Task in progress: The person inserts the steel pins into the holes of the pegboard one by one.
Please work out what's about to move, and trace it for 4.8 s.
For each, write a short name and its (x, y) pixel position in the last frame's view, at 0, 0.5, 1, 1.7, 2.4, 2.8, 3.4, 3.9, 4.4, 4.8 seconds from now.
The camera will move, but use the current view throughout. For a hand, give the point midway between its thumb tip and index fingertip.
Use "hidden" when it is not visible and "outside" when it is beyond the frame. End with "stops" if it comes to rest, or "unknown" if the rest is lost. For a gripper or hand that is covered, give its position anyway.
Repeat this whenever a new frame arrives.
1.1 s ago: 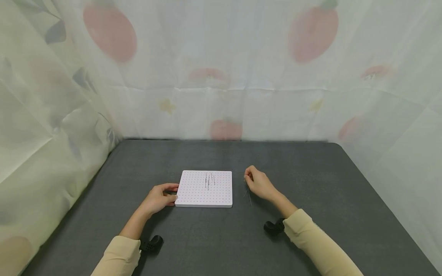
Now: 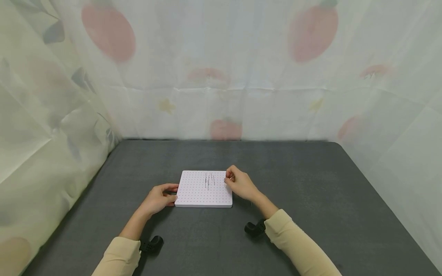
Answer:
thin steel pin: (225, 182) (218, 184) (214, 185) stops
right hand: (221, 179) (214, 180) (211, 183) (210, 185) (217, 180) (230, 178) (244, 178) (246, 183) stops

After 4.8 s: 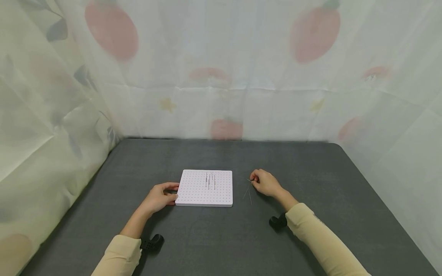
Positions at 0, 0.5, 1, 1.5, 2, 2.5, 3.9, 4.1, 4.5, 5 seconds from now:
thin steel pin: (251, 181) (250, 181) (248, 182) (249, 181) (245, 174) (239, 170) (223, 172) (221, 173) stops
right hand: (247, 183) (247, 183) (247, 183) (247, 182) (244, 176) (237, 173) (220, 170) (217, 171) (215, 173) (215, 175)

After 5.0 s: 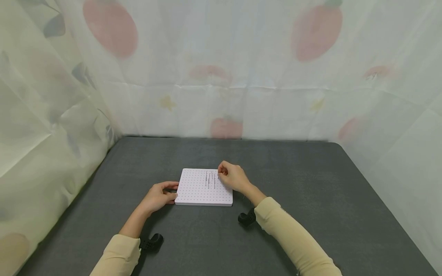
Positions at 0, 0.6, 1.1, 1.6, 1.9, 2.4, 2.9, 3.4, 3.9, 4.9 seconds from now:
right hand: (214, 174) (214, 174) (221, 174) (230, 180) (236, 183) (244, 193) (244, 197) (247, 194) stops

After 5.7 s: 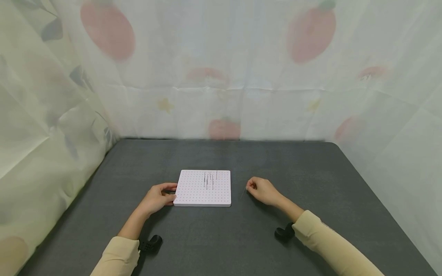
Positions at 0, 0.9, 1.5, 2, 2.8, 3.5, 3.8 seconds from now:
thin steel pin: (247, 189) (234, 180) (227, 181) (221, 181) (217, 183) stops
right hand: (242, 190) (230, 180) (224, 177) (218, 177) (213, 179) stops

